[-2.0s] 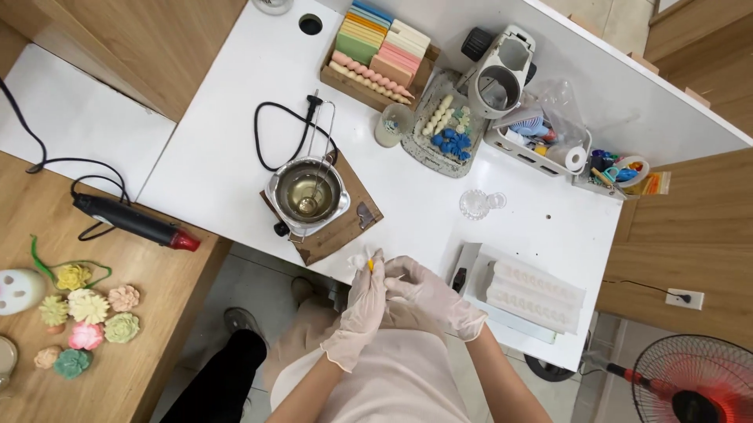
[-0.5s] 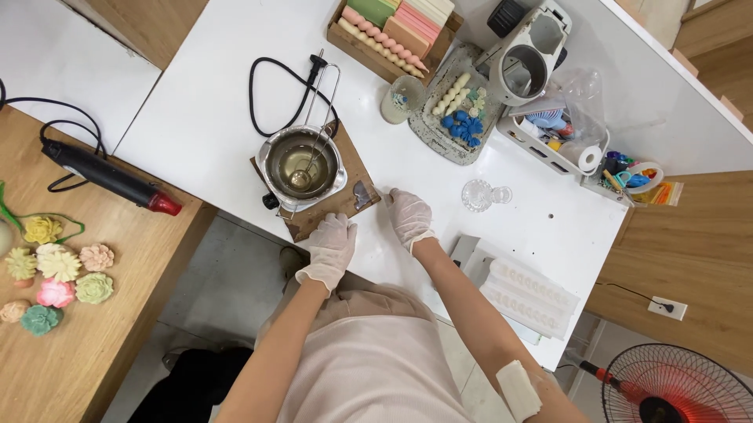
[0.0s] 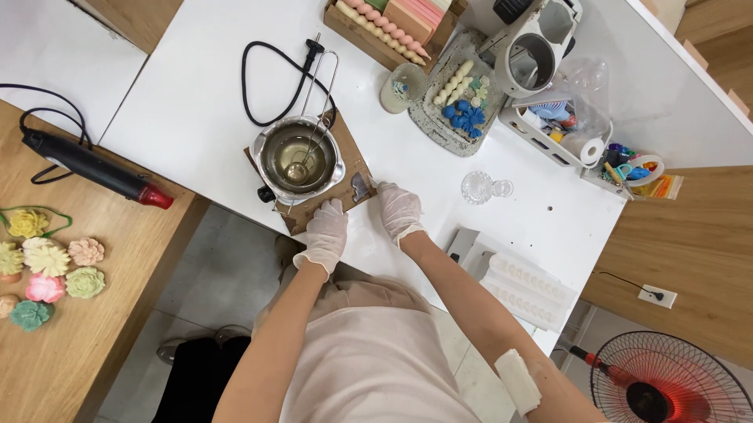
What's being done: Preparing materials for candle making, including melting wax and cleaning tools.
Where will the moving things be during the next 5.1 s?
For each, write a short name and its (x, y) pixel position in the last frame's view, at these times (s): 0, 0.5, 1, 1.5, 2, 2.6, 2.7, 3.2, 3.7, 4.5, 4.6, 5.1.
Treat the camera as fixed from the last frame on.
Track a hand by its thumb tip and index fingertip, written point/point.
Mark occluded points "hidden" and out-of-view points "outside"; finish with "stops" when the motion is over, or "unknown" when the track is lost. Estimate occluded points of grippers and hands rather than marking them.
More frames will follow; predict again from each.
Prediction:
small yellow-handled scraper knife: (374, 184) (374, 182) (369, 188) (363, 194) (377, 183) (370, 179) (369, 180) (362, 192) (364, 181) (334, 184) (335, 184) (341, 192)
left hand: (347, 215)/(335, 209) (348, 216)/(338, 209) (349, 215)/(339, 209) (351, 215)/(340, 208) (350, 214)/(339, 207) (348, 215)/(340, 209) (349, 215)/(340, 209) (350, 214)/(341, 208) (349, 230)/(338, 224) (285, 207)/(280, 206) (289, 203)/(283, 210) (289, 200)/(283, 212)
right hand: (388, 194)/(387, 193) (385, 193)/(386, 192) (383, 203)/(381, 199) (376, 209)/(375, 204) (378, 192)/(382, 194) (384, 191)/(382, 189) (384, 193)/(382, 190) (372, 197)/(373, 196) (370, 191)/(369, 181) (336, 194)/(343, 182) (337, 195)/(344, 183) (345, 203)/(351, 193)

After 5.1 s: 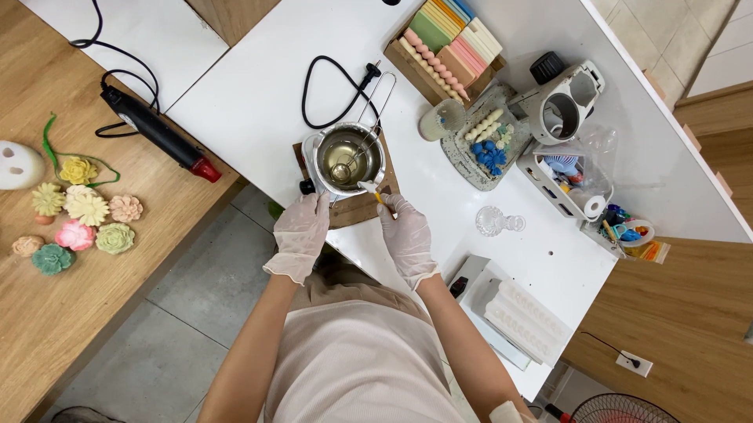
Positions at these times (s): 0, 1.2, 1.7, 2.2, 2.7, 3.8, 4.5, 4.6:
small yellow-handled scraper knife: (378, 196) (412, 209) (397, 201) (398, 199) (400, 201) (392, 206) (404, 198) (400, 197)
left hand: (326, 197)/(316, 209) (329, 249)/(315, 245) (341, 249)/(337, 212) stops
right hand: (380, 206)/(385, 200) (413, 214)/(413, 209) (404, 214)/(400, 201) (404, 206)/(401, 198) (406, 212)/(401, 200) (397, 220)/(392, 205) (406, 210)/(403, 200) (405, 208)/(402, 197)

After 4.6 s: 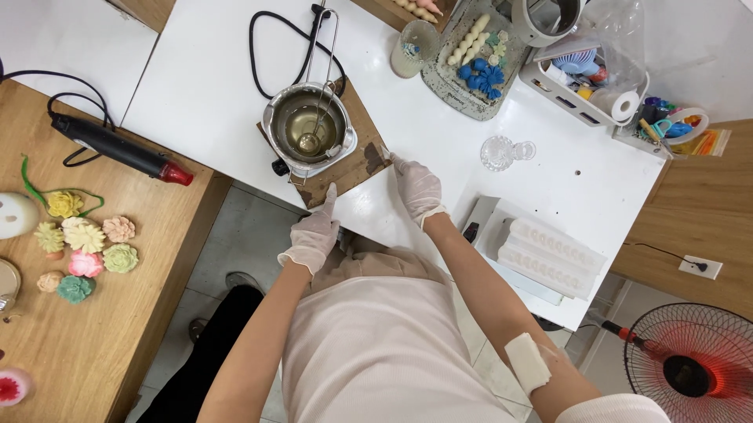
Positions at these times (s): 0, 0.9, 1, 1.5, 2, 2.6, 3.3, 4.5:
small yellow-handled scraper knife: (389, 155) (387, 162) (390, 158) (383, 156) (374, 161) (388, 154) (375, 146) (343, 182)
left hand: (338, 225)/(330, 185) (337, 225)/(329, 185) (337, 225)/(329, 185) (336, 226)/(329, 185) (336, 224)/(330, 184) (337, 223)/(331, 183) (337, 223)/(330, 184) (337, 212)/(313, 188)
right hand: (397, 167)/(393, 154) (392, 176)/(388, 166) (395, 173)/(392, 161) (391, 171)/(385, 156) (387, 177)/(379, 158) (389, 170)/(386, 156) (381, 159)/(378, 147) (349, 190)/(343, 180)

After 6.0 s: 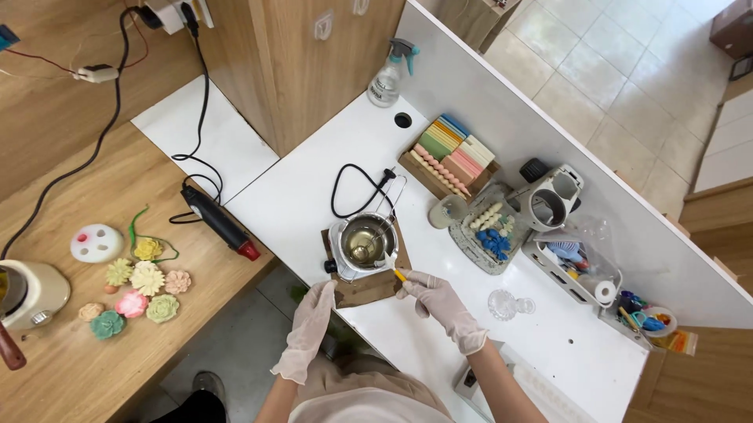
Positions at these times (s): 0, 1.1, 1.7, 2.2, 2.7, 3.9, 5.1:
small yellow-handled scraper knife: (398, 273) (400, 262) (407, 273) (413, 271) (408, 269) (402, 275) (381, 292)
left hand: (332, 288)/(340, 289) (369, 274)/(375, 284) (378, 279)/(382, 290) (383, 287)/(384, 283) (382, 282)/(385, 282) (389, 286)/(394, 289) (363, 279)/(367, 277)
right hand: (409, 284)/(399, 274) (405, 275)/(405, 261) (411, 284)/(414, 268) (415, 284)/(418, 268) (410, 282)/(413, 265) (411, 300)/(406, 278) (390, 294)/(389, 292)

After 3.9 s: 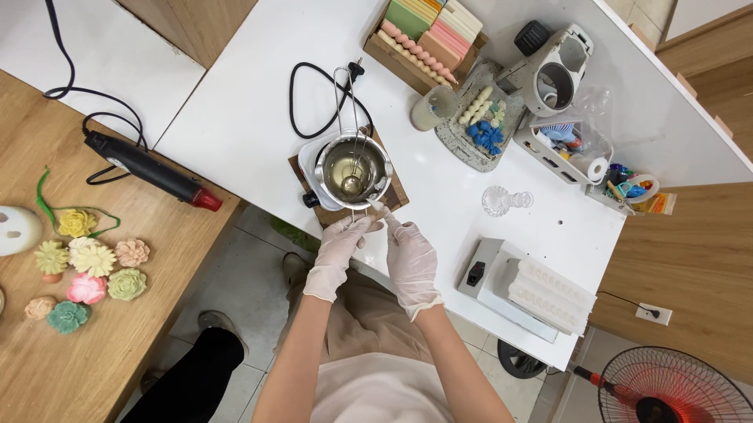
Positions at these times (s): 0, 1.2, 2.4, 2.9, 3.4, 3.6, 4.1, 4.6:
small yellow-handled scraper knife: (380, 208) (360, 231) (359, 236) (384, 210) (370, 212) (372, 216) (395, 199) (400, 186)
left hand: (367, 219)/(372, 221) (336, 217)/(340, 212) (332, 210)/(342, 213) (340, 214)/(345, 214) (347, 217)/(353, 215) (347, 217)/(352, 215) (344, 216)/(348, 213) (337, 214)/(343, 219)
right hand: (394, 233)/(385, 211) (370, 231)/(368, 227) (368, 240)/(364, 231) (386, 219)/(386, 204) (380, 229)/(373, 212) (384, 233)/(375, 219) (406, 216)/(399, 201) (410, 198)/(399, 188)

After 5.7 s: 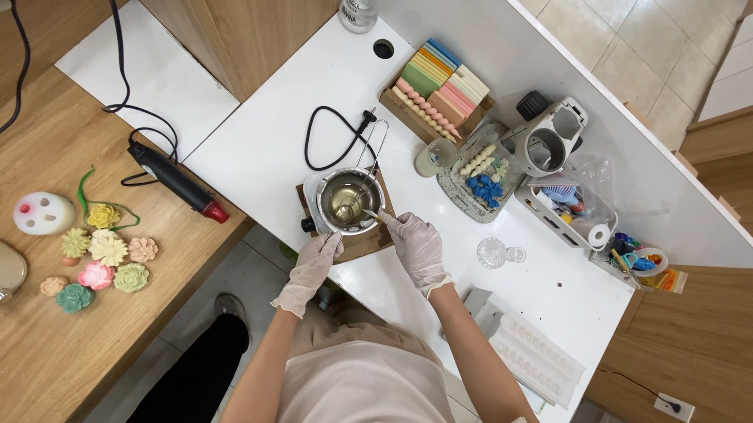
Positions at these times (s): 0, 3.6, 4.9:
small yellow-handled scraper knife: (378, 216) (411, 270) (403, 227)
left hand: (338, 236)/(339, 255) (281, 315)/(263, 315) (335, 303)/(313, 267)
right hand: (391, 230)/(381, 212) (418, 277)/(412, 271) (407, 236)/(405, 229)

